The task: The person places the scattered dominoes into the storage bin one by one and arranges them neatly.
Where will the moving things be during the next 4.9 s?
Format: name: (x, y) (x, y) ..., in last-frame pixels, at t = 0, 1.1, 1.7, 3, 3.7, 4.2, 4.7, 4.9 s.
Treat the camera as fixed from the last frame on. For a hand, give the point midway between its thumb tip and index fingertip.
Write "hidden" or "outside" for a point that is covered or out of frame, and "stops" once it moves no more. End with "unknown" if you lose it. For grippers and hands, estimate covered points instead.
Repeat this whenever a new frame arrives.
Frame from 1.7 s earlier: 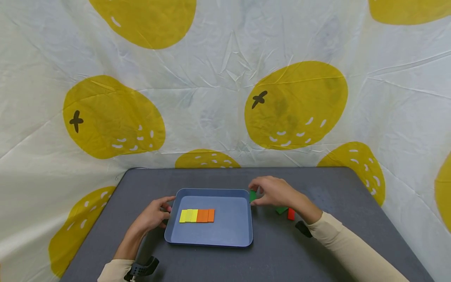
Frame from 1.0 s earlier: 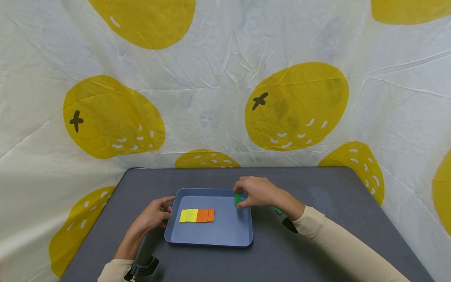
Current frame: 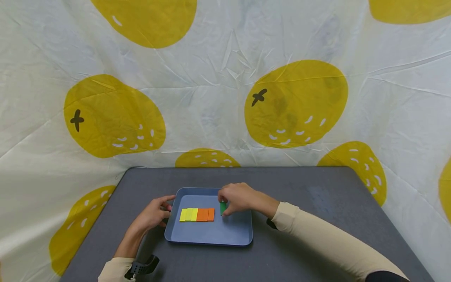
green domino: (223, 208) (216, 214) stops
right hand: (226, 212) (221, 218) (218, 211) (258, 199) (278, 206) (286, 209) stops

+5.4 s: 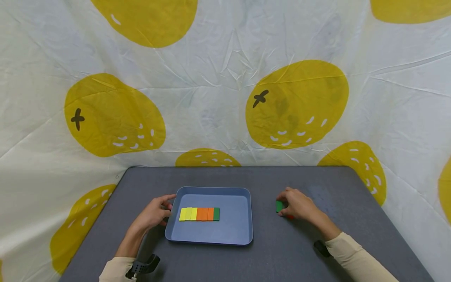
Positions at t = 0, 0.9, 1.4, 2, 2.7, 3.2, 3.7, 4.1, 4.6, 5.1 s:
green domino: (280, 206) (276, 204) (270, 202) (257, 201) (237, 201) (228, 204) (224, 208) (222, 211) stops
right hand: (282, 210) (280, 207) (274, 205) (260, 204) (240, 205) (231, 208) (227, 211) (227, 214) (226, 216) (227, 209)

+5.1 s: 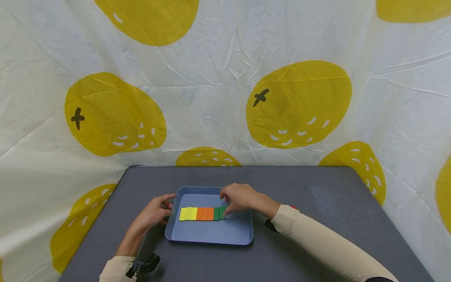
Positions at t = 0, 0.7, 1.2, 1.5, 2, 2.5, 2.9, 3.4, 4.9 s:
red domino: (294, 208) (294, 208) (294, 208) (294, 208) (294, 208) (294, 208) (291, 204) (290, 204) (246, 197)
right hand: (227, 209) (247, 201) (261, 202) (268, 204) (282, 207) (293, 212) (296, 214) (296, 214) (250, 204)

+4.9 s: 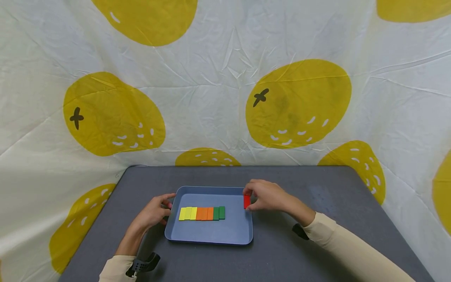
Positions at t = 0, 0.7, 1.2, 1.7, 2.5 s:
red domino: (247, 201) (234, 208) (228, 211) (227, 211) hidden
right hand: (250, 205) (237, 212) (233, 215) (231, 216) unknown

